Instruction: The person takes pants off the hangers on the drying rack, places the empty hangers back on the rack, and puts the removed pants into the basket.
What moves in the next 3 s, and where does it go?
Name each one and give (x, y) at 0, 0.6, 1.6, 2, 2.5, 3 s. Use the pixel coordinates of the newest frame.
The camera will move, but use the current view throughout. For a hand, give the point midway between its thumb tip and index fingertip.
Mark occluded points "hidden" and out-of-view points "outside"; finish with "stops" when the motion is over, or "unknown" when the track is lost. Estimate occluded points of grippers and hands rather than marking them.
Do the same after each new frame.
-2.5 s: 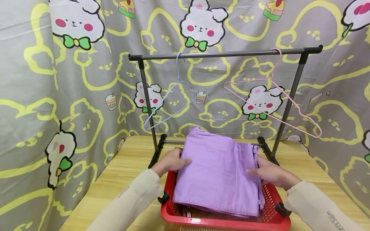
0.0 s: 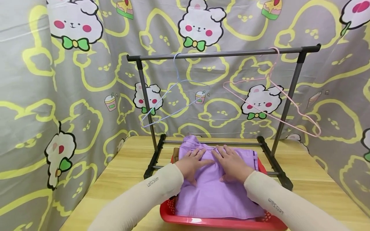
right hand: (217, 167) (216, 171) (215, 174) (215, 172) (218, 178) (218, 183)

